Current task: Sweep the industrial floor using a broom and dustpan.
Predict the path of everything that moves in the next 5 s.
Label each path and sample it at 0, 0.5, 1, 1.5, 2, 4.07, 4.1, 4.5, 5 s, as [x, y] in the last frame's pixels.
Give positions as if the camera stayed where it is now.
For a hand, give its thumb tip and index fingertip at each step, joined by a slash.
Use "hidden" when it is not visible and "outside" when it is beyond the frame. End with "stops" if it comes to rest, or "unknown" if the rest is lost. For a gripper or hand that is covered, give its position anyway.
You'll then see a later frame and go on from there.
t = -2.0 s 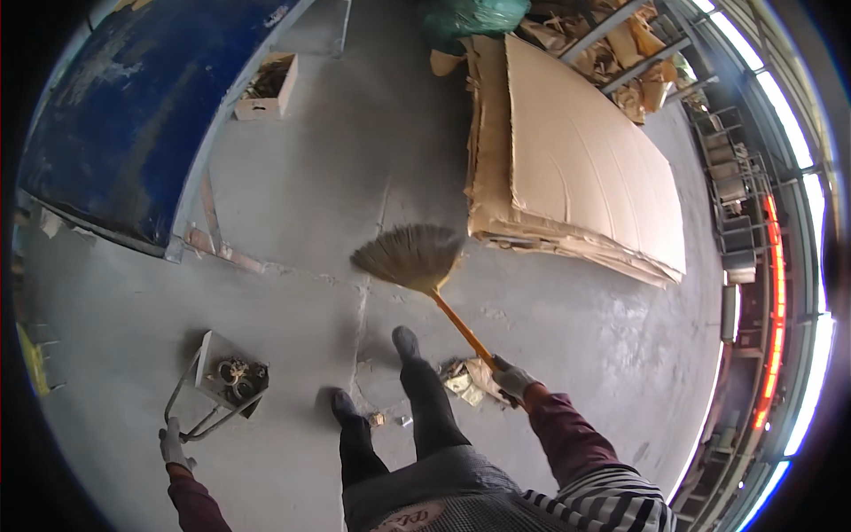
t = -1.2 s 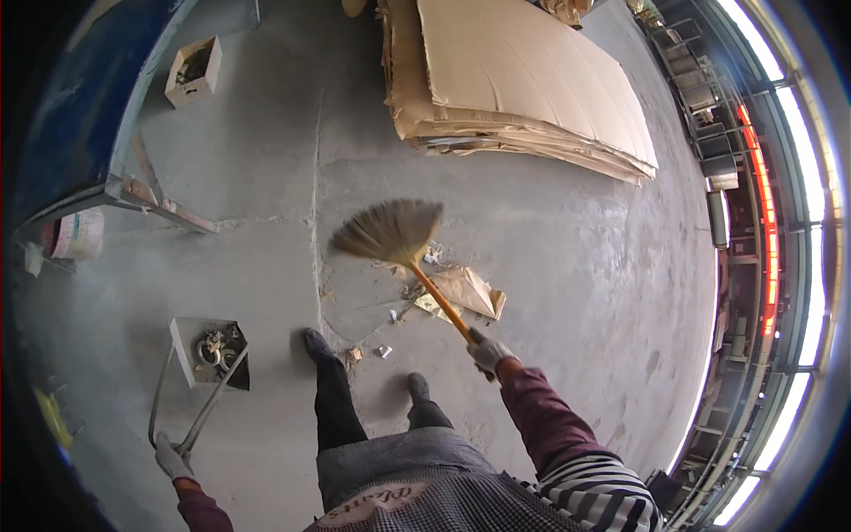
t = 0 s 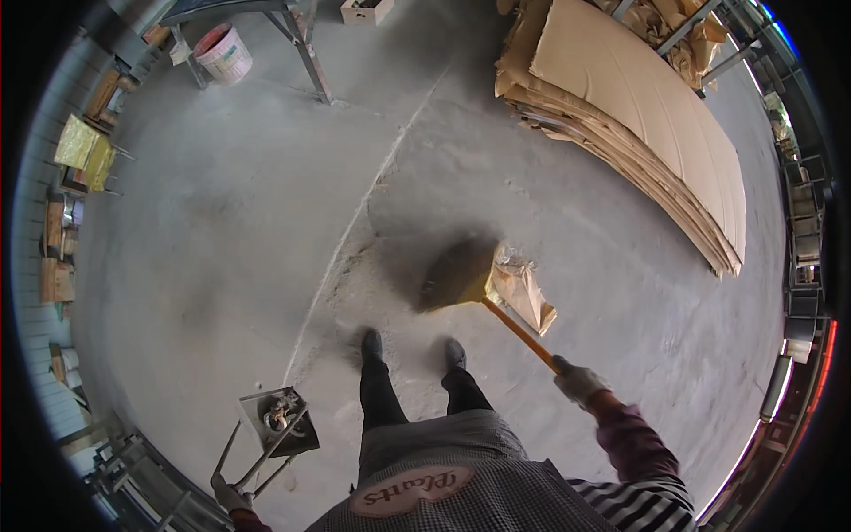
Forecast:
straw broom with orange handle: [480, 297] [399, 232] [371, 306] [556, 318] [640, 311] [579, 373] [586, 375] [637, 342] [622, 334]
long-handled metal dustpan: [275, 426] [334, 410] [345, 409] [349, 406] [485, 335] [519, 313] [520, 312] [527, 317] [477, 389]
crumpled brown paper: [525, 295] [525, 295] [525, 295] [525, 295] [525, 295] [525, 295] [525, 295] [543, 307] [477, 385]
left hand: [211, 472]/[224, 480] [255, 479]/[266, 477] [265, 450]/[282, 463] [293, 427]/[300, 441] [492, 367]/[473, 358] [536, 340]/[519, 336] [533, 341]/[516, 338] [536, 368]/[519, 355] [460, 434]/[451, 442]
right hand: [554, 372]/[554, 358] [461, 294]/[459, 284] [456, 354]/[452, 343] [601, 376]/[600, 365] [635, 426]/[628, 427] [587, 480]/[582, 467] [598, 486]/[592, 471] [640, 442]/[644, 423] [635, 407]/[638, 391]

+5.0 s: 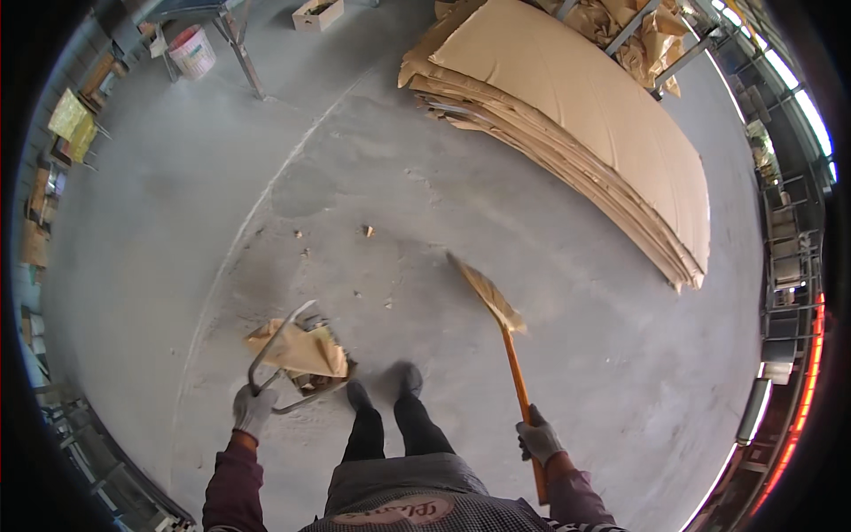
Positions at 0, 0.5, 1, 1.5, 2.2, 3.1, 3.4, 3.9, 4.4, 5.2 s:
straw broom with orange handle: [504, 326] [456, 258] [346, 226] [357, 264] [402, 265] [389, 323] [359, 392] [423, 340] [455, 336] [432, 348]
long-handled metal dustpan: [311, 359] [293, 376] [290, 383] [297, 385] [306, 369] [311, 375] [305, 378] [325, 421] [347, 401] [347, 401]
crumpled brown paper: [299, 348] [281, 374] [271, 383] [269, 384] [272, 379] [268, 389] [258, 399] [279, 436] [309, 410] [287, 478]
left hand: [270, 393]/[264, 402] [255, 423]/[251, 432] [278, 429]/[277, 442] [283, 415]/[285, 428] [299, 387]/[302, 389] [301, 389]/[305, 397] [297, 397]/[301, 404] [318, 453]/[317, 453] [307, 444]/[291, 431] [270, 474]/[269, 472]
right hand: [519, 423]/[531, 404] [468, 335]/[475, 323] [424, 294]/[425, 271] [467, 296]/[451, 278] [482, 360]/[486, 330] [450, 423]/[454, 389] [460, 474]/[454, 440] [522, 432]/[525, 393] [530, 439]/[534, 433] [507, 445]/[512, 433]

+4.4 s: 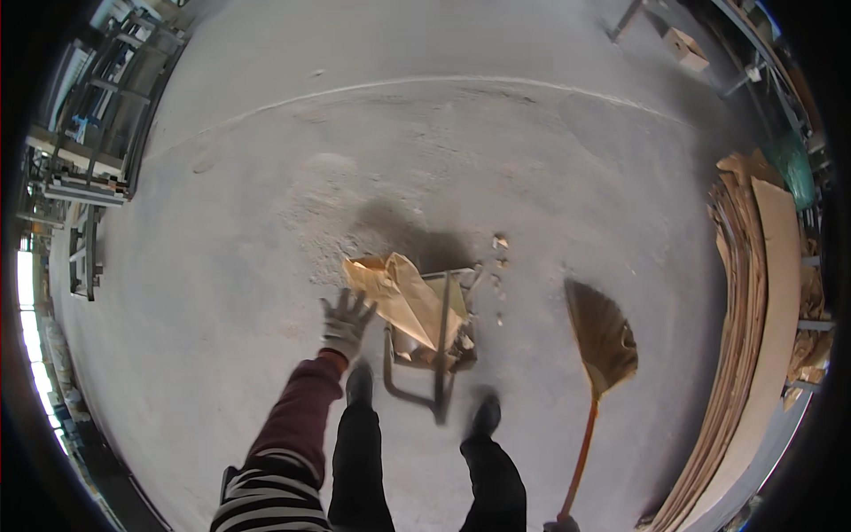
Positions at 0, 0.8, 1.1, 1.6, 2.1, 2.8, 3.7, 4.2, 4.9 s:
straw broom with orange handle: [597, 390] [588, 382] [627, 383] [598, 307] [688, 330] [554, 422] [528, 495] [535, 492] [367, 256]
long-handled metal dustpan: [432, 326] [432, 326] [432, 326] [433, 321] [414, 319] [402, 331] [391, 335] [251, 341] [190, 442]
crumpled brown paper: [407, 298] [294, 327] [278, 356] [412, 462] [443, 452] [420, 448] [292, 471] [174, 501] [177, 473]
left hand: [356, 319]/[362, 293] [278, 299]/[279, 295] [249, 321]/[245, 321] [418, 399]/[399, 375] [429, 385]/[409, 389] [389, 389]/[380, 393] [273, 401]/[279, 413] [135, 446]/[155, 431] [179, 496]/[184, 490]
right hand: [546, 524]/[553, 521] [545, 518]/[554, 510] [579, 522]/[583, 512] [605, 435]/[613, 405] [660, 423]/[661, 416] outside outside [520, 518]/[517, 528] [352, 254]/[352, 257]

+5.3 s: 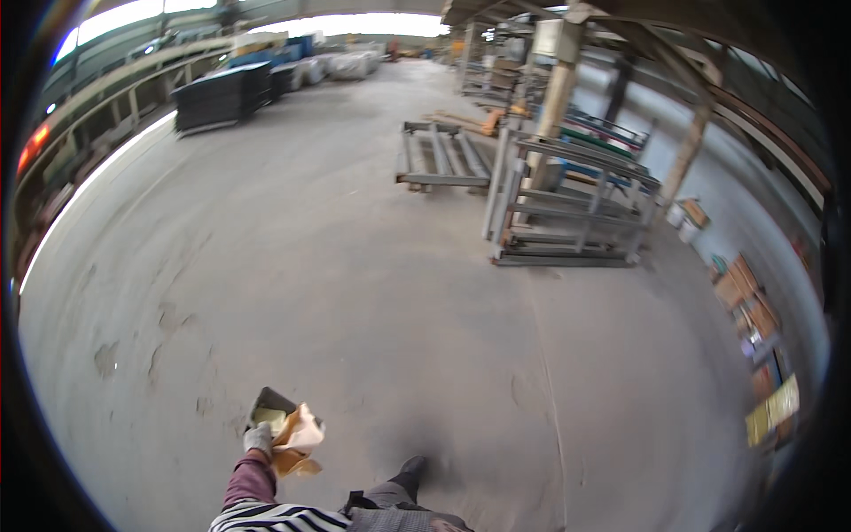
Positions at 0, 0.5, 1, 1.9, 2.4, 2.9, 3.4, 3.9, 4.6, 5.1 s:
straw broom with orange handle: outside [576, 502] [634, 423] [668, 385] [702, 347] [719, 300] [724, 287] [708, 243] [679, 195] [659, 178]
long-handled metal dustpan: [274, 418] [384, 397] [421, 389] hidden hidden hidden hidden hidden hidden hidden
crumpled brown paper: [298, 440] [393, 419] [454, 354] [536, 250] [604, 244] [631, 235] [653, 211] [671, 215] hidden hidden
left hand: [263, 425]/[262, 432] [355, 402]/[353, 411] [404, 369]/[394, 372] [528, 223]/[519, 225] [609, 228]/[606, 229] [632, 228]/[627, 226] [659, 217]/[657, 217] [674, 216]/[672, 217] [652, 200]/[649, 201] [637, 168]/[634, 169]
right hand: [543, 512]/[541, 510] [612, 464]/[607, 464] [638, 460]/[637, 468] [647, 422]/[643, 430] [687, 366]/[686, 369] [712, 314]/[711, 316] [719, 297]/[719, 298] [713, 256]/[713, 258] [689, 208]/[689, 209] [670, 189]/[669, 190]

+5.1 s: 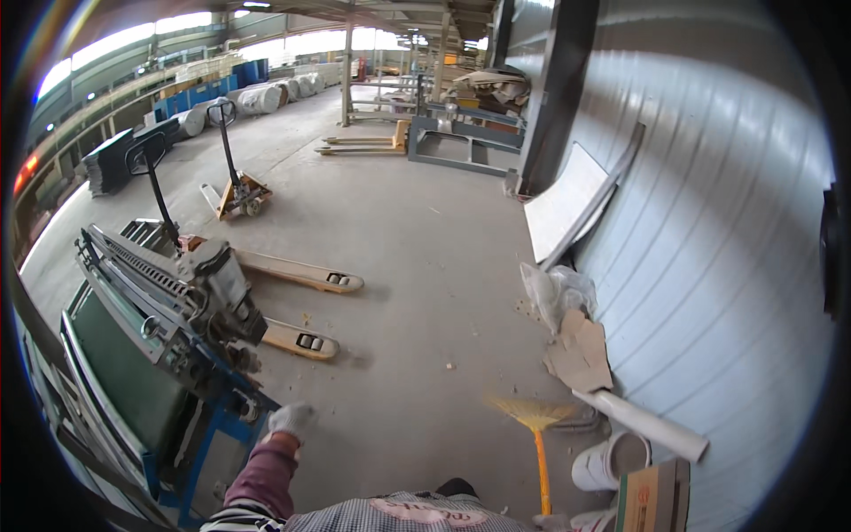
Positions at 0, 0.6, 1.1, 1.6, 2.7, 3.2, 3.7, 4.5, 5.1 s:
straw broom with orange handle: [537, 428] [469, 244] [418, 183] [415, 183] [475, 285] [443, 292] [312, 269] [326, 342] [412, 377]
crumpled brown paper: hidden [313, 435] hidden hidden [301, 298] [341, 390] [339, 460] outside hidden
left hand: [310, 422]/[304, 418] [293, 405]/[288, 414] [313, 252]/[309, 262] [367, 227]/[360, 229] [312, 288]/[308, 296] [333, 364]/[325, 379] [354, 513]/[353, 519] outside [258, 518]/[256, 519]
right hand: [533, 516]/[537, 509] [502, 298]/[503, 300] [441, 208]/[441, 211] [427, 202]/[428, 204] [486, 317]/[488, 326] [513, 313]/[511, 315] [348, 288]/[353, 293] [418, 349]/[415, 349] [470, 410]/[473, 412]

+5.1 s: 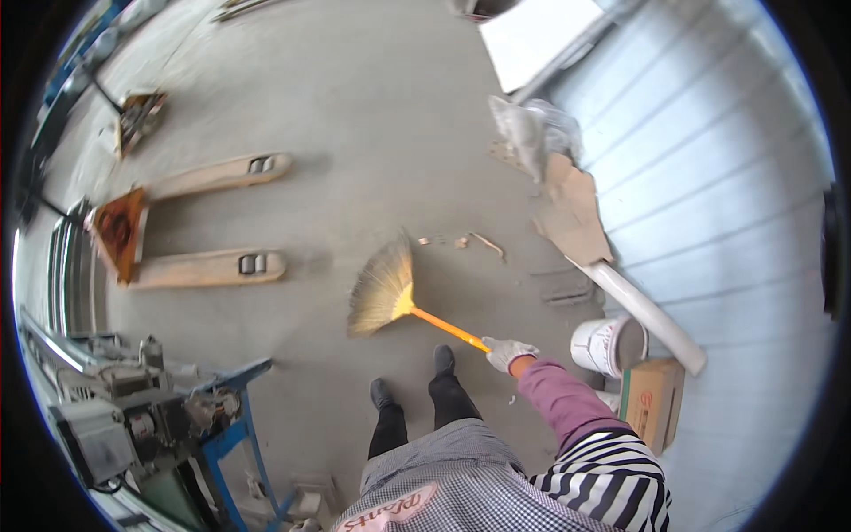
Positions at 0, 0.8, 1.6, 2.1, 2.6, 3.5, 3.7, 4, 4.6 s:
straw broom with orange handle: [408, 307] [526, 321] [505, 376] [579, 380] [545, 433] [556, 516] [577, 523] [594, 506] [552, 526]
crumpled brown paper: hidden hidden hidden hidden [307, 446] hidden hidden hidden [419, 523]
left hand: [319, 528]/[317, 528] [267, 448]/[263, 442] [263, 414]/[257, 416] [327, 442]/[318, 446] [329, 424]/[316, 422] [413, 503]/[398, 508] [439, 519]/[422, 524] [440, 517]/[426, 519] [444, 507]/[431, 508]
right hand: [492, 346]/[492, 341] [532, 401]/[528, 399] [509, 445]/[510, 436] [555, 439]/[548, 441] [519, 512]/[523, 501] outside outside outside/[557, 531] outside

